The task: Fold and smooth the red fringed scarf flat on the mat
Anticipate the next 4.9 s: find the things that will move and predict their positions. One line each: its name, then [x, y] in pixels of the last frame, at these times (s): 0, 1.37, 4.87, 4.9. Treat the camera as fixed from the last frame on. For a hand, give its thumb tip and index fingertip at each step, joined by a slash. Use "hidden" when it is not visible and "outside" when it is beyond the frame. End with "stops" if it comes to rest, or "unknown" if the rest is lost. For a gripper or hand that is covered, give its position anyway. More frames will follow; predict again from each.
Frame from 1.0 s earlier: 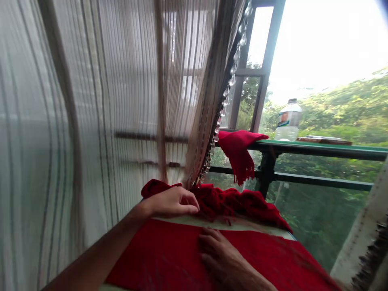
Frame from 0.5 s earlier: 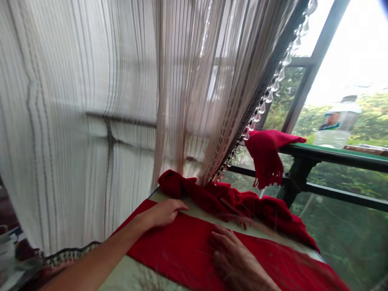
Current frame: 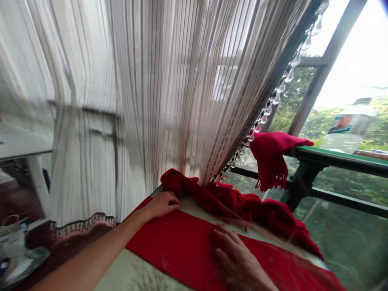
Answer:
long red fringed scarf: [203, 251] [199, 251] [179, 237] [179, 237]
left hand: [181, 207]/[179, 207] [199, 239]/[199, 211] [116, 215]/[138, 215] [116, 215]/[138, 214]
right hand: [217, 250]/[213, 232] [201, 242]/[201, 224] [199, 252]/[196, 232] [199, 251]/[195, 231]

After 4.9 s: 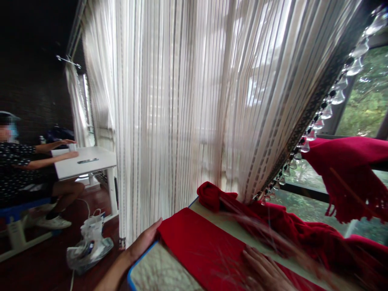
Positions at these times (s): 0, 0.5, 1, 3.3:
long red fringed scarf: [221, 255] [221, 256] [226, 261] [219, 259]
right hand: [247, 280]/[240, 253] [247, 280]/[240, 252] [247, 278]/[241, 252] outside/[231, 258]

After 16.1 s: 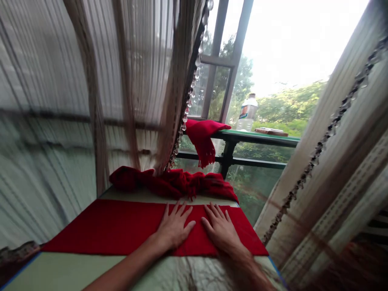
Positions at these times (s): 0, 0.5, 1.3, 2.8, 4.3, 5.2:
long red fringed scarf: [155, 228] [167, 232] [160, 230] [163, 229] [182, 228] [170, 221]
left hand: [195, 225]/[193, 210] [113, 208]/[115, 198] [176, 229]/[177, 209] [114, 213]/[114, 201] [173, 222]/[168, 221] [226, 201]/[220, 202]
right hand: [203, 219]/[205, 207] [204, 220]/[205, 208] [200, 219]/[201, 207] [178, 215]/[179, 203] [208, 219]/[207, 208] unknown

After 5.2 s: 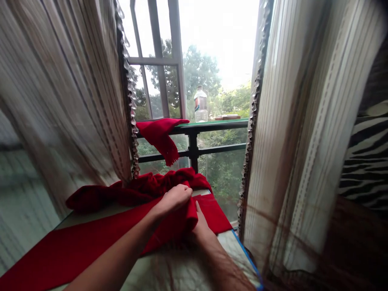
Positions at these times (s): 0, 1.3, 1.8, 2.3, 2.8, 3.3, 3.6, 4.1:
long red fringed scarf: [133, 230] [139, 230] [136, 232] [125, 234] [121, 239] [121, 241] [124, 240] [125, 238]
left hand: [192, 193]/[188, 195] [205, 194]/[201, 194] [200, 202]/[201, 197] [171, 234]/[177, 214] [159, 236]/[178, 216] [179, 242]/[186, 226] [187, 238]/[190, 234] [183, 235]/[185, 240]

